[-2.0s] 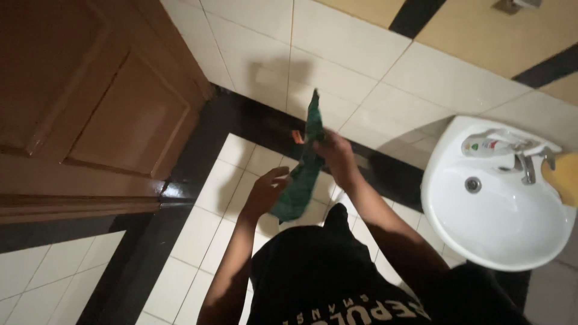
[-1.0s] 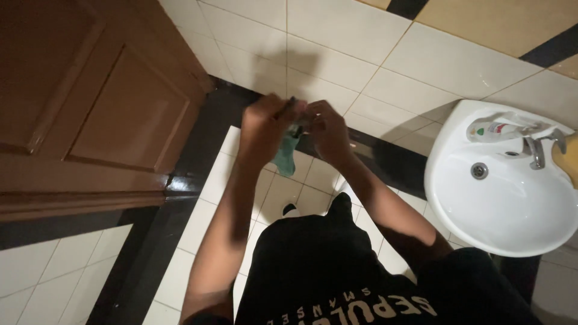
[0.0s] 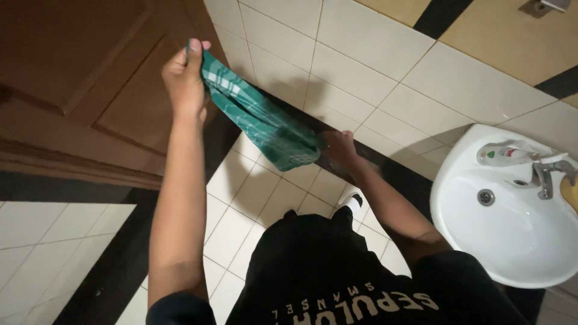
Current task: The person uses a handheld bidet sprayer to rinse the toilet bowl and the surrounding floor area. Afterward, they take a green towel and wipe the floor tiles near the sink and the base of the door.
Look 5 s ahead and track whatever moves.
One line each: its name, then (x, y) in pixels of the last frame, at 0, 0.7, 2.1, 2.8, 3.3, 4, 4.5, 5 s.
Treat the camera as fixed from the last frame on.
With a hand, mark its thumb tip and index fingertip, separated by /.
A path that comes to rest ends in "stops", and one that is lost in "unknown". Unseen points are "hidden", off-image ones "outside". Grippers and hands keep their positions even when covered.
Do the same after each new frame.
green plaid towel: (262, 119) (263, 128) (262, 124) (251, 136) (243, 146) (240, 145) (253, 160) (259, 172)
left hand: (196, 43)/(209, 46) (260, 59)/(263, 62) (251, 91)/(253, 81) (209, 79)/(209, 69) (166, 71)/(168, 64) (169, 83)/(167, 77) (185, 85)/(184, 80) (226, 115)/(225, 108)
right hand: (325, 151)/(323, 140) (271, 142)/(277, 122) (265, 148)/(266, 142) (275, 162)/(281, 155) (297, 171)/(295, 165) (307, 190)/(308, 178) (324, 205)/(321, 200) (303, 171)/(301, 172)

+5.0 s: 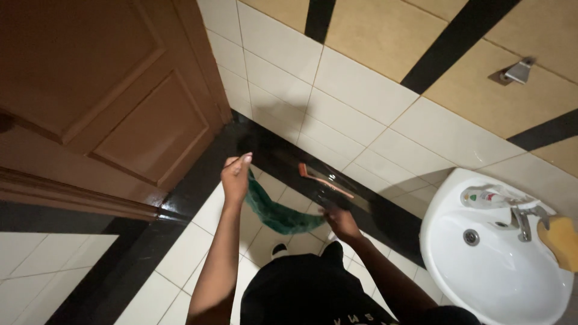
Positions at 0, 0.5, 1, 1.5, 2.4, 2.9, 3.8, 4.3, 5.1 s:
green plaid towel: (280, 216) (314, 213) (311, 219) (320, 197) (315, 198) (320, 204) (299, 205) (309, 206) (315, 192)
left hand: (250, 159)/(250, 153) (312, 189)/(313, 183) (320, 196)/(317, 191) (322, 199)/(314, 182) (292, 193)/(293, 192) (312, 199)/(307, 190) (274, 199)/(272, 196) (263, 193)/(263, 194) (272, 197)/(272, 194)
right hand: (323, 214)/(320, 214) (320, 196)/(314, 191) (330, 187)/(330, 177) (336, 183)/(335, 180) (345, 187)/(345, 182) (335, 192)/(335, 189) (330, 205)/(331, 202) (327, 186)/(328, 185) (358, 187)/(353, 178)

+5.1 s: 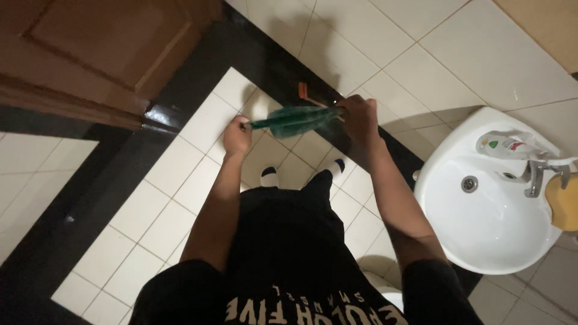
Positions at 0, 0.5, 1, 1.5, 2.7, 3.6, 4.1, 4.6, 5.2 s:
green plaid towel: (296, 121) (301, 137) (298, 132) (301, 129) (307, 127) (313, 141) (313, 131) (302, 131) (306, 130)
left hand: (248, 126)/(248, 123) (259, 127)/(266, 121) (248, 116)/(261, 114) (247, 120)/(260, 116) (297, 129)/(288, 133) (296, 143)/(295, 129) (298, 133)/(295, 131) (307, 135)/(300, 128) (305, 140)/(301, 132)
right hand: (344, 115)/(340, 105) (359, 122)/(357, 117) (347, 136)/(348, 131) (353, 128)/(353, 121) (325, 133)/(324, 128) (334, 148)/(336, 141) (326, 135)/(331, 135) (304, 148)/(307, 135) (312, 145)/(307, 134)

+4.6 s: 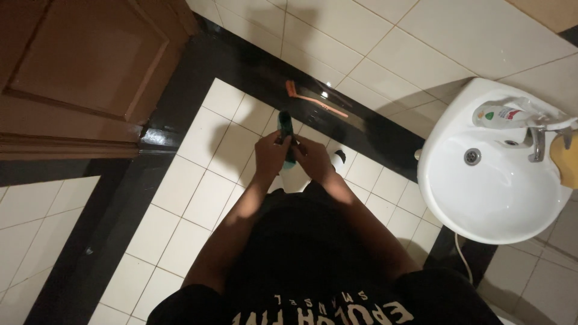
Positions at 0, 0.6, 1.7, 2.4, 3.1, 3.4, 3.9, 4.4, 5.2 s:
green plaid towel: (286, 134) (291, 131) (305, 126) (299, 137) (306, 139) (309, 133) (293, 141) (290, 137) (306, 148)
left hand: (291, 137)/(285, 131) (292, 142)/(288, 134) (301, 147)/(303, 140) (301, 143)/(278, 109) (303, 148)/(294, 129) (297, 141)/(294, 142) (281, 126)/(279, 139) (278, 131)/(277, 137) (297, 151)/(298, 142)
right hand: (292, 150)/(292, 137) (299, 146)/(293, 135) (303, 141)/(313, 117) (315, 138)/(321, 128) (322, 130)/(321, 122) (329, 121)/(328, 113) (311, 140)/(315, 148) (305, 145)/(307, 140) (316, 142)/(309, 134)

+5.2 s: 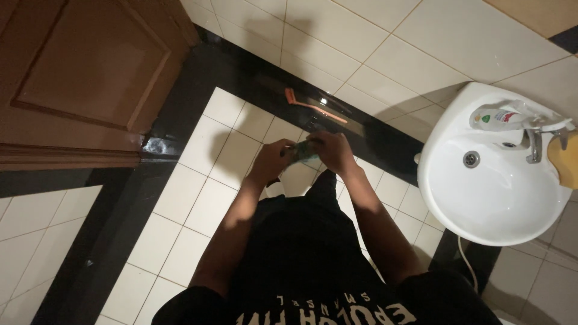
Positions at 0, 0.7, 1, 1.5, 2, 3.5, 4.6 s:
green plaid towel: (303, 151) (277, 173) (279, 167) (297, 160) (289, 168) (282, 156) (294, 169)
left hand: (294, 153)/(295, 145) (282, 146)/(280, 143) (281, 148)/(277, 143) (290, 158)/(289, 151) (284, 142)/(283, 146) (283, 132)/(284, 138) (289, 152)/(292, 140)
right hand: (312, 144)/(306, 136) (289, 168)/(281, 146) (290, 157)/(281, 147) (299, 152)/(301, 152) (302, 152)/(297, 138) (289, 174)/(288, 145) (299, 152)/(295, 146)

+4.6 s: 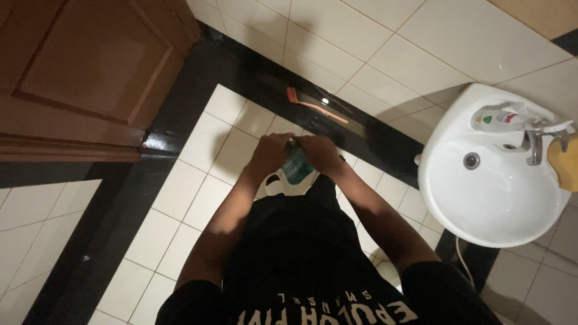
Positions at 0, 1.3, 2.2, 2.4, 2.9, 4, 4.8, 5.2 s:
green plaid towel: (295, 163) (304, 168) (298, 150) (295, 155) (298, 148) (300, 157) (295, 146) (290, 150)
left hand: (291, 146)/(295, 134) (294, 160)/(292, 148) (286, 145)/(286, 139) (280, 140)/(283, 136) (287, 137)/(279, 121) (297, 139)/(288, 128) (272, 126)/(268, 135) (291, 134)/(275, 135)
right hand: (301, 146)/(297, 141) (302, 154)/(300, 146) (309, 139)/(316, 113) (305, 137)/(311, 129) (301, 153)/(310, 123) (304, 159)/(304, 140) (298, 153)/(299, 145) (299, 159)/(302, 130)

